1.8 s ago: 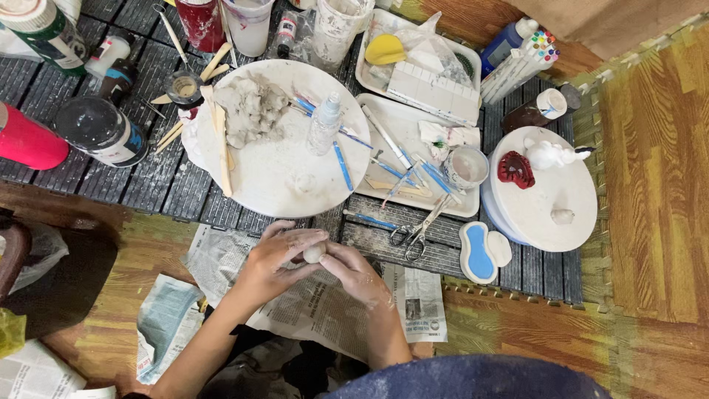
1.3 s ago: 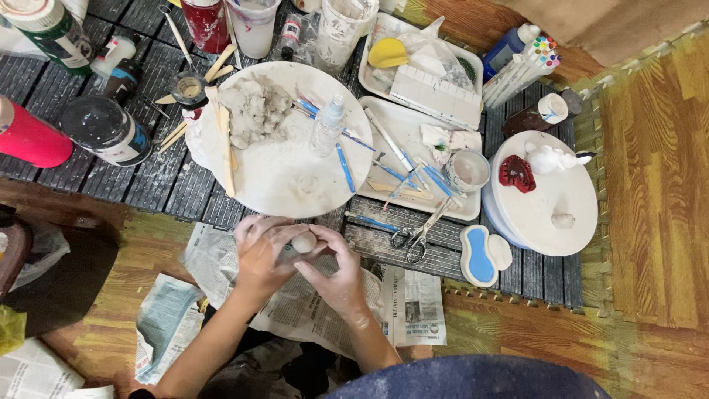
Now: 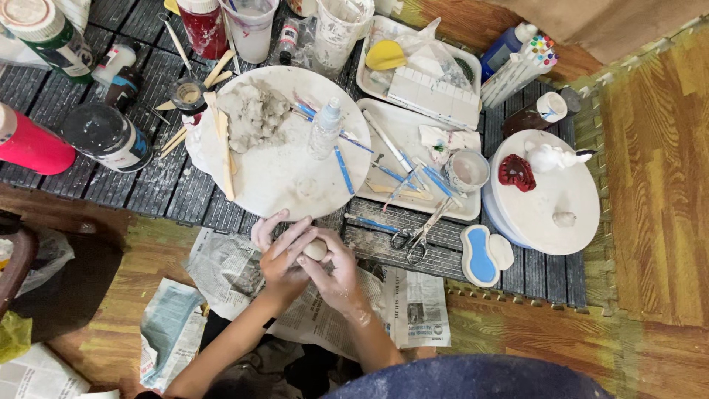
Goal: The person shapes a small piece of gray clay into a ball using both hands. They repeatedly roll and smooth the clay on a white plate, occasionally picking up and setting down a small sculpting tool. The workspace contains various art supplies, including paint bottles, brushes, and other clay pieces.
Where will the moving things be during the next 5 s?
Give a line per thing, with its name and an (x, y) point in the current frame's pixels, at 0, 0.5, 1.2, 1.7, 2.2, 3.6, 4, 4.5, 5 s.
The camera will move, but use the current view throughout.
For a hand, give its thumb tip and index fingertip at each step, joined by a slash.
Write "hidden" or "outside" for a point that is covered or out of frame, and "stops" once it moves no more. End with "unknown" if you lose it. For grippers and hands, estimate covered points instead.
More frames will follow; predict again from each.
small gray clay ball: (316, 249) (325, 251) (327, 257) (327, 269) (336, 267) (296, 204) stops
left hand: (332, 251)/(317, 230) (329, 259)/(324, 232) (313, 251)/(332, 247) (305, 263)/(335, 253) (323, 253)/(342, 246) (298, 218)/(291, 202) (300, 219)/(269, 175) (298, 221)/(276, 184) (302, 226)/(289, 197)
right hand: (300, 257)/(307, 230) (306, 257)/(305, 235) (304, 264)/(320, 223) (295, 283)/(298, 255) (311, 262)/(305, 251) (325, 218)/(322, 200) (313, 216)/(309, 193) (308, 225)/(307, 202) (301, 228)/(306, 202)

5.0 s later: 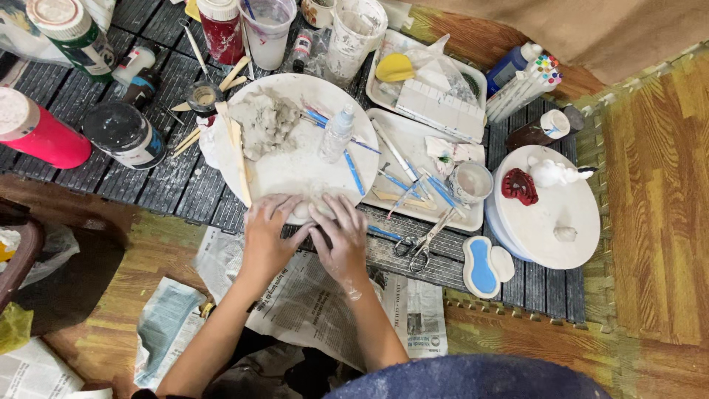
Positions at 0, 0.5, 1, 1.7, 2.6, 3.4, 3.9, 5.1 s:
small gray clay ball: (302, 211) (306, 207) (311, 163) (307, 210) (304, 213) (301, 213) (315, 211) (302, 212)
left hand: (310, 228)/(299, 199) (310, 213)/(302, 181) (318, 170)/(301, 151) (287, 196)/(294, 185) (314, 219)/(296, 189) (314, 212)/(299, 188) (296, 229)/(286, 195) (306, 235)/(289, 201)
right hand: (309, 230)/(315, 205) (311, 227)/(330, 194) (318, 225)/(342, 194) (308, 227)/(321, 203) (326, 228)/(330, 199) (326, 227)/(330, 200) (302, 225)/(317, 196) (305, 226)/(317, 198)

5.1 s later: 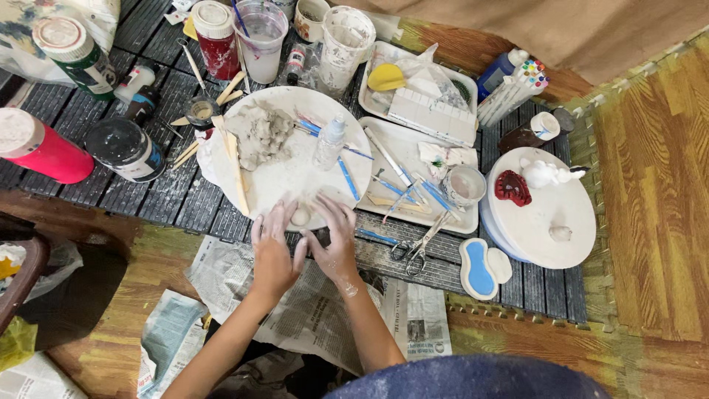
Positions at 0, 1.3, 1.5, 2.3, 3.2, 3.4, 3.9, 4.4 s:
small gray clay ball: (299, 216) (305, 215) (303, 219) (279, 242) (334, 236) (331, 244) (326, 244) (330, 249)
yellow sculpting rib: (385, 78) (385, 78) (385, 78) (385, 78) (368, 253) (356, 243) (352, 253) (356, 255)
left hand: (304, 239)/(287, 205) (309, 229)/(294, 195) (309, 232)/(296, 205) (276, 255)/(278, 228) (332, 255)/(334, 223) (327, 263)/(329, 230) stops
right hand: (302, 230)/(313, 202) (323, 230)/(321, 213) (342, 231)/(340, 215) (386, 87)/(391, 77) (365, 246)/(377, 227) (351, 237)/(351, 224) (340, 242)/(345, 238) (347, 248)/(352, 241)

